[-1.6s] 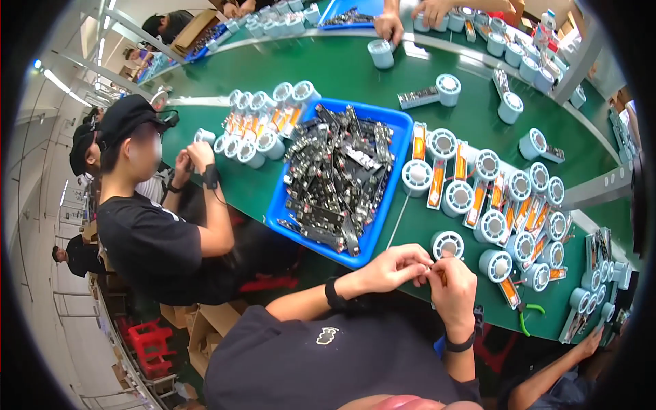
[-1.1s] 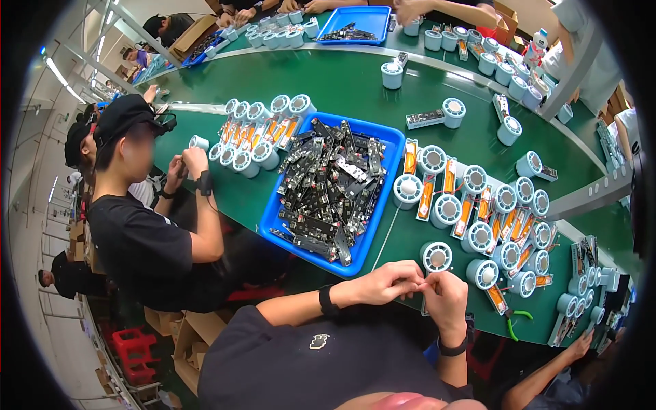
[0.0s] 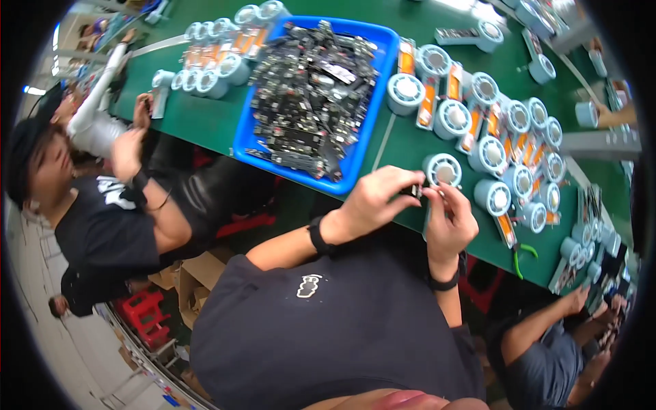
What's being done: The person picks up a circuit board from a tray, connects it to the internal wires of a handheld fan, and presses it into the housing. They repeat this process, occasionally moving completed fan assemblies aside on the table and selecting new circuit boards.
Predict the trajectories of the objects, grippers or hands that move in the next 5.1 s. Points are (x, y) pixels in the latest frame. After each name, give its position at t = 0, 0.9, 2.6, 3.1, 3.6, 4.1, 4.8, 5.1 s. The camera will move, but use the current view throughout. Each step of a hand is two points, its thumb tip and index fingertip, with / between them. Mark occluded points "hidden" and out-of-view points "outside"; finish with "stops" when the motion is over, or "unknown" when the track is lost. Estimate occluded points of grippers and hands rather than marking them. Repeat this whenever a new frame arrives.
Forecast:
light blue handheld fan: (441, 180) (441, 180) (441, 180) (441, 180) (441, 180) (441, 180) (445, 218) (446, 203)
black circuit board: (415, 191) (419, 198) (419, 179) (422, 163) (418, 173) (428, 227) (468, 206) (457, 214)
left hand: (416, 208)/(423, 179) (414, 207)/(423, 190) (418, 204)/(428, 195) (420, 200)/(428, 193) (419, 200)/(425, 192) (449, 210)/(454, 195) (457, 201)/(457, 198) (448, 201)/(448, 193)
right hand: (434, 192)/(440, 183) (430, 198)/(427, 192) (434, 201)/(444, 178) (432, 201)/(458, 165) (429, 209)/(442, 176) (438, 216)/(436, 212) (465, 204)/(469, 191) (454, 210)/(462, 194)

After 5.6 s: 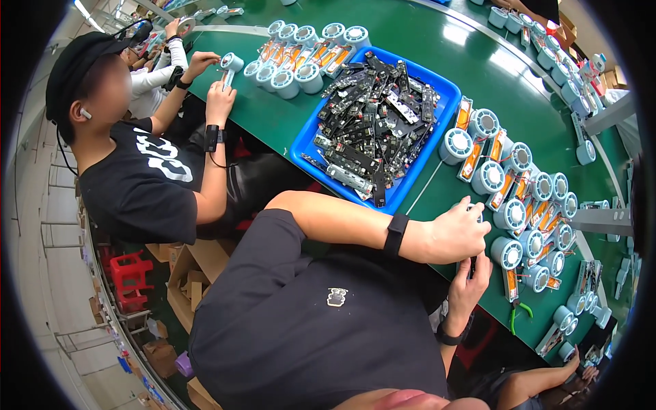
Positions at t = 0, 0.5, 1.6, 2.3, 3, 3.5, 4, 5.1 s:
light blue handheld fan: (469, 244) (476, 239) (471, 240) (454, 62) (539, 135) stops
black circuit board: (473, 266) (474, 263) (463, 256) (468, 68) (550, 143) stops
light blue handheld fan: (457, 136) (457, 136) (457, 136) (457, 136) (456, 116) (454, 235) (448, 218) (453, 219)
left hand: (464, 246)/(467, 238) (456, 249)/(460, 240) (448, 242)/(448, 237) (443, 52)/(444, 52) (445, 132)/(448, 110) (435, 213)/(453, 231) (368, 145)/(387, 129) (370, 80)/(378, 73)
right hand: (466, 256)/(475, 243) (465, 256)/(479, 244) (458, 268)/(464, 248) (480, 269)/(464, 257) (466, 263)/(458, 256) (459, 265)/(456, 257) (411, 264)/(452, 233) (439, 242)/(435, 223)

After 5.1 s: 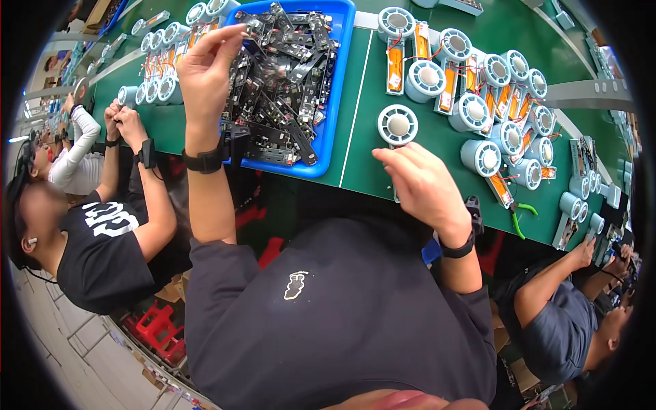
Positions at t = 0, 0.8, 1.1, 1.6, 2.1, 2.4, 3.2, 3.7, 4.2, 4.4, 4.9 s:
black circuit board: hidden (329, 119) (304, 118) (333, 138) (378, 167) (388, 166) (376, 168) (367, 156) (364, 159) (366, 157) (376, 162)
left hand: (235, 39)/(240, 27) (327, 113)/(346, 106) (296, 102)/(306, 93) (311, 149)/(302, 133) (367, 174)/(388, 139) (372, 181)/(397, 150) (364, 178)/(393, 152) (368, 169)/(383, 131) (370, 166)/(387, 135) (372, 166)/(385, 139) (377, 165)/(394, 149)
right hand: (394, 170)/(379, 153) (397, 174)/(391, 162) (401, 183)/(388, 176) (416, 173)/(397, 160) (415, 169)/(395, 156) (427, 172)/(408, 165) (419, 174)/(411, 169) (411, 181)/(392, 172) (409, 182)/(393, 175) (402, 173)/(389, 166) (392, 161)/(393, 158)

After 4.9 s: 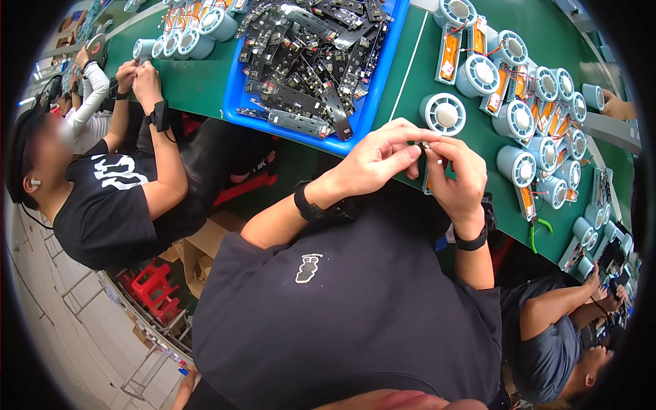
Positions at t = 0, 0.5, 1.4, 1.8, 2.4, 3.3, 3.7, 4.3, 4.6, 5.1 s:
black circuit board: (414, 147) (413, 148) (408, 136) (403, 127) (417, 132) (417, 132) (423, 133) (435, 131) (428, 132) (416, 133)
left hand: (415, 150)/(434, 136) (420, 162)/(431, 141) (415, 151)/(430, 137) (411, 140)/(427, 118) (417, 144)/(433, 125) (423, 148)/(439, 124) (428, 140)/(440, 125) (438, 139)/(445, 127) (436, 143)/(447, 132) (413, 142)/(431, 119)
right hand: (430, 149)/(433, 146) (431, 153)/(438, 152) (451, 151)/(456, 146) (463, 146)/(465, 141) (436, 134)/(436, 124) (435, 139)/(436, 129) (434, 140)/(435, 133) (447, 139)/(449, 131) (437, 140)/(437, 136) (443, 154)/(446, 144)

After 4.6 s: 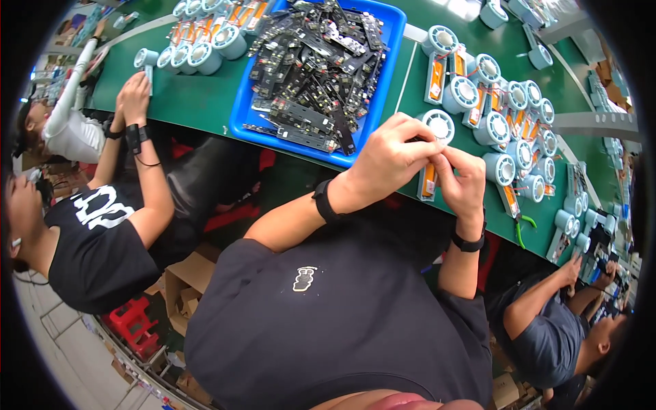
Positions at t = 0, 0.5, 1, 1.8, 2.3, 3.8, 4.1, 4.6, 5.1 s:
light blue handheld fan: (435, 146) (435, 146) (435, 146) (435, 146) (435, 146) (435, 158) (439, 159) (443, 150) (442, 154)
black circuit board: (421, 147) (413, 148) (417, 164) (411, 165) (413, 167) (452, 169) (443, 174) (442, 177) (444, 180)
left hand: (430, 156)/(440, 145) (410, 157)/(426, 135) (413, 170)/(429, 148) (415, 170)/(421, 155) (420, 173)/(428, 161) (438, 165)/(437, 157) (420, 162)/(422, 161) stops
right hand: (430, 154)/(429, 151) (435, 167)/(438, 157) (428, 161)/(431, 154) (423, 165)/(429, 159) (425, 164)/(441, 172) (444, 173)/(445, 160) (435, 181)/(434, 165) (437, 182)/(442, 167) (443, 183)/(451, 167)

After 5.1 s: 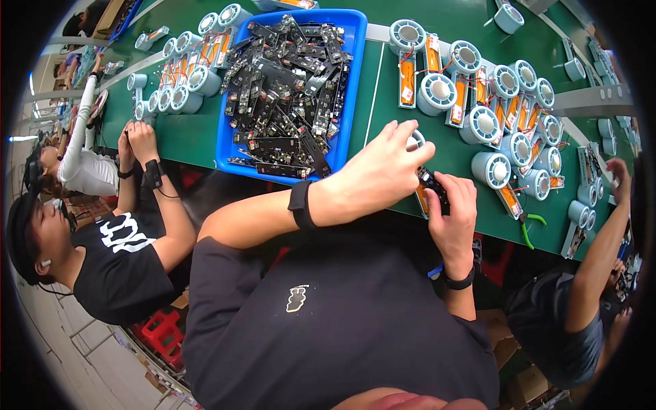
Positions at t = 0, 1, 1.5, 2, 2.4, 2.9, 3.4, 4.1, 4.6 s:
light blue handheld fan: (418, 164) (422, 167) (443, 148) outside (519, 25) stops
black circuit board: (433, 187) (433, 189) (471, 179) (560, 29) hidden hidden hidden hidden hidden
light blue handheld fan: hidden outside outside outside (353, 0) (448, 97) (418, 143) (424, 145) (424, 145)
left hand: (404, 175)/(404, 167) (409, 184)/(411, 174) (394, 142)/(400, 140) outside (347, 11)/outside (431, 81)/(450, 80) (402, 151)/(425, 151) (293, 126)/(297, 106) (293, 110)/(303, 104)
right hand: (434, 190)/(439, 172) (441, 196)/(435, 178) (454, 187)/(444, 181) (447, 186)/(438, 181) (446, 188)/(437, 182) (449, 188)/(438, 184) (446, 190)/(437, 185) (426, 191)/(428, 173) (448, 194)/(453, 168)

